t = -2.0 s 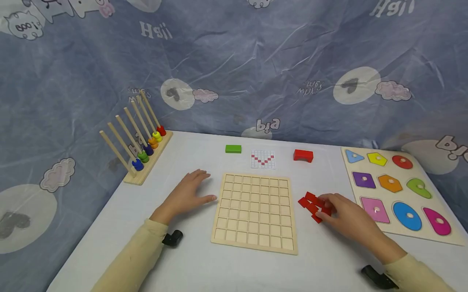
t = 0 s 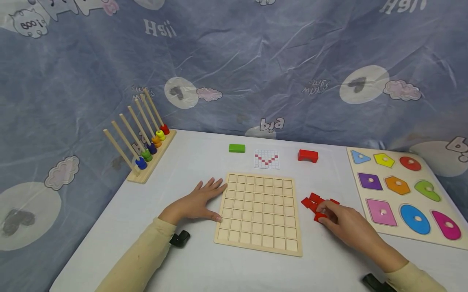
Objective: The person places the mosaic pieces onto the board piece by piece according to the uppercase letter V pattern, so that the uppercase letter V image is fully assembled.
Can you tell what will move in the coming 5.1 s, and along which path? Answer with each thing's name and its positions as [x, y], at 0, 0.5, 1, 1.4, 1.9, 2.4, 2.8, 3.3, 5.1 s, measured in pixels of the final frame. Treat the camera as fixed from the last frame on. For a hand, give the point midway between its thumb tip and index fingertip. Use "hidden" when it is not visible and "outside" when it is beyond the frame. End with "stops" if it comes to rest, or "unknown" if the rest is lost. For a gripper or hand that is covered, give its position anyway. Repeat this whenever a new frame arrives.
red square mosaic tile: [320, 217] [313, 215] [300, 215] [288, 217] [274, 220] [262, 225] [258, 228] stops
right hand: [324, 219] [318, 215] [304, 215] [292, 217] [278, 219] [267, 224] [262, 228] [262, 230] [270, 226]

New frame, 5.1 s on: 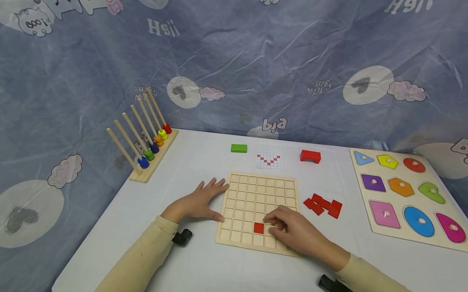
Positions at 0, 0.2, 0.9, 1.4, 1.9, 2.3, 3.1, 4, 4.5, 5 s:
red square mosaic tile: [318, 209] [318, 209] [318, 209] [318, 209] [318, 209] [318, 208] [317, 209] [307, 207] [293, 210] [278, 212]
right hand: [272, 227] [277, 226] [306, 216] [321, 210] [322, 211] [322, 211] [322, 211] [312, 208] [298, 211] [283, 212]

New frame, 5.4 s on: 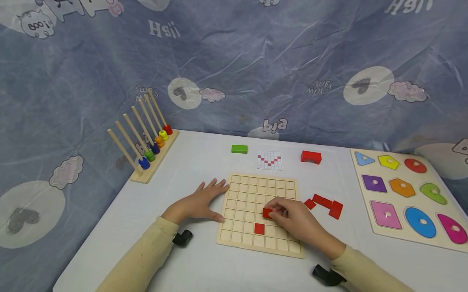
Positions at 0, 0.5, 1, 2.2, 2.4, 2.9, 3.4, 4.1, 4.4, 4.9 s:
red square mosaic tile: [268, 213] [256, 216] [250, 216] stops
right hand: [272, 213] [261, 216] [256, 217] [253, 217] [253, 217] [253, 217] [255, 216] [269, 216] [278, 216] [296, 213]

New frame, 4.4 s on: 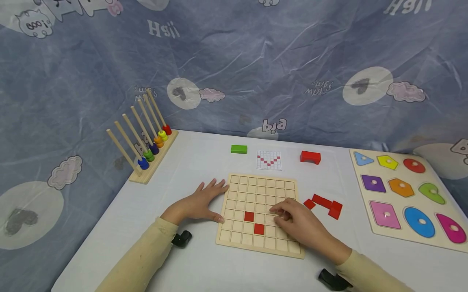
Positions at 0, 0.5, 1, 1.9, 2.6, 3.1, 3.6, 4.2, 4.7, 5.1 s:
red square mosaic tile: [309, 204] [309, 204] [309, 204] [309, 203] [309, 203] [309, 203] [303, 204] [290, 206] [275, 206] [266, 206]
right hand: [278, 216] [295, 213] [311, 205] [313, 204] [313, 205] [313, 203] [309, 203] [296, 206] [281, 206] [270, 206]

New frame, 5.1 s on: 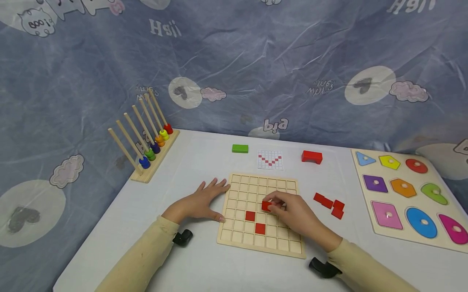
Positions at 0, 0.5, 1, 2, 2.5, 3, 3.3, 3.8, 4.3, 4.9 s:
red square mosaic tile: [267, 206] [255, 205] [247, 205] [241, 204] stops
right hand: [271, 206] [259, 204] [251, 204] [246, 206] [246, 205] [246, 206] [246, 206] [250, 205] [261, 209] [277, 212]

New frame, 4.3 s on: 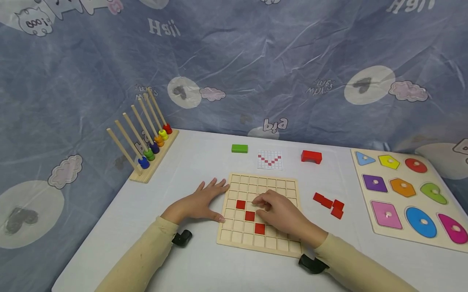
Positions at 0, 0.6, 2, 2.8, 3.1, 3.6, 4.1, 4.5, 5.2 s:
red square mosaic tile: [319, 197] [319, 197] [319, 197] [318, 197] [317, 197] [316, 197] [315, 196] [311, 198] [295, 201]
right hand: [260, 209] [277, 212] [318, 199] [321, 198] [321, 198] [320, 198] [321, 196] [317, 198] [302, 201]

